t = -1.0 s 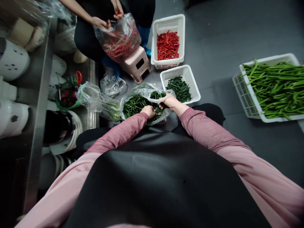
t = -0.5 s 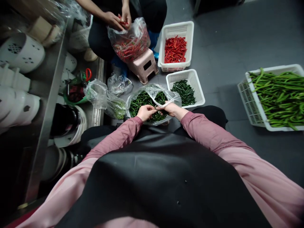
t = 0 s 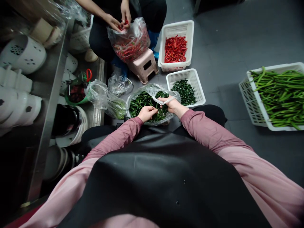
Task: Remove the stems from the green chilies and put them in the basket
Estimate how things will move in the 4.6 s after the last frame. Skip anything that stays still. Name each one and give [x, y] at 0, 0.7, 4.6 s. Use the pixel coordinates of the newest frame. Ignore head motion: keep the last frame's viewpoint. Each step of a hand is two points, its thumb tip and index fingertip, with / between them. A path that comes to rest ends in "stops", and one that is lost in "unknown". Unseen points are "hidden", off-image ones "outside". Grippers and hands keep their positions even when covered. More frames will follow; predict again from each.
left hand: [158, 110]/[157, 114] [154, 105]/[152, 107] unknown
right hand: [156, 99]/[160, 99] [152, 107]/[156, 107] [154, 104]/[157, 103]

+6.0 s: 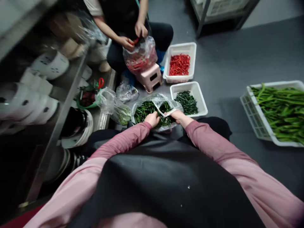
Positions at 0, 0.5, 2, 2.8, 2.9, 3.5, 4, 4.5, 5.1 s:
left hand: [160, 119]/[159, 119] [161, 117]/[161, 118] [162, 109]/[162, 110] [163, 115]/[162, 117] [162, 115]/[163, 116] [160, 117]/[160, 117] [161, 109]/[157, 112] [157, 109]/[155, 111] [162, 126]/[161, 124]

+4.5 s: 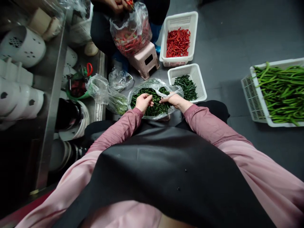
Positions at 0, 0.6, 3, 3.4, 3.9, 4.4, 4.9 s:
left hand: [154, 95]/[152, 97] [161, 113]/[159, 111] [163, 107]/[163, 109] [163, 106]/[161, 108] [157, 112]/[154, 113] [158, 106]/[156, 111] [154, 105]/[152, 108]
right hand: [159, 101]/[161, 98] [163, 100]/[165, 97] [163, 103]/[164, 99] [163, 101]/[165, 98] [159, 105]/[162, 102] [155, 100]/[157, 99] [156, 108]/[156, 107]

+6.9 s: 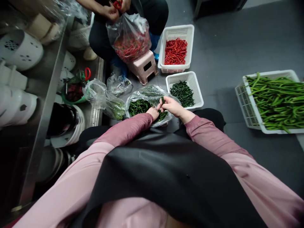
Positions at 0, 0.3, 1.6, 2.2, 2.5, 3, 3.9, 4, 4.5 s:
left hand: [159, 114]/[160, 115] [158, 113]/[160, 113] [155, 105]/[156, 109] [155, 118]/[155, 119] [156, 115]/[156, 116] [151, 110]/[148, 111] [156, 99]/[150, 103] [158, 97]/[152, 102] [155, 116]/[156, 112]
right hand: [162, 108]/[162, 103] [161, 98]/[165, 103] [155, 110]/[157, 110] [158, 108]/[159, 107] [160, 106]/[162, 105] [156, 111]/[157, 110] [153, 110]/[156, 110] [154, 108]/[157, 108] [160, 103]/[164, 104]

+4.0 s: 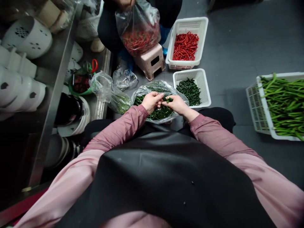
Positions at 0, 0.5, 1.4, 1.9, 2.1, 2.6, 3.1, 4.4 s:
bunch of green chilies: [167, 100] [174, 97] [169, 103] [170, 109] [171, 106] [170, 101] [176, 102] [177, 96]
left hand: [166, 93]/[159, 98] [160, 112]/[162, 109] [161, 106]/[162, 106] [165, 115]/[161, 116] [163, 118]/[158, 119] [164, 103]/[162, 105] [172, 102]/[166, 106] [154, 110]/[156, 112]
right hand: [161, 104]/[164, 104] [167, 99]/[171, 101] [160, 107]/[165, 107] [166, 116]/[170, 116] [165, 113]/[169, 113] [162, 105]/[165, 103] [171, 110]/[169, 108] [172, 99]/[169, 96]

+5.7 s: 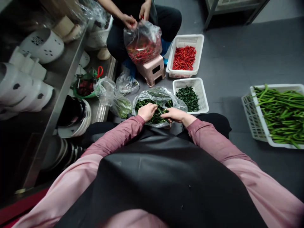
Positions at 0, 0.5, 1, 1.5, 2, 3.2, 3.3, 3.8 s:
bunch of green chilies: [165, 112] [168, 107] [168, 104] [174, 104] [169, 104] [167, 104] [165, 104] [169, 104]
left hand: [156, 110]/[155, 109] [154, 117]/[152, 116] [161, 119]/[158, 122] [161, 114]/[159, 116] [160, 116]/[159, 117] [161, 111]/[159, 116] [161, 113]/[159, 118] [159, 113]/[158, 113]
right hand: [161, 116]/[165, 115] [163, 112]/[165, 109] [165, 109]/[165, 104] [169, 106]/[171, 105] [164, 107]/[167, 105] [161, 107]/[164, 106] [162, 106]/[165, 104] [164, 108]/[167, 108]

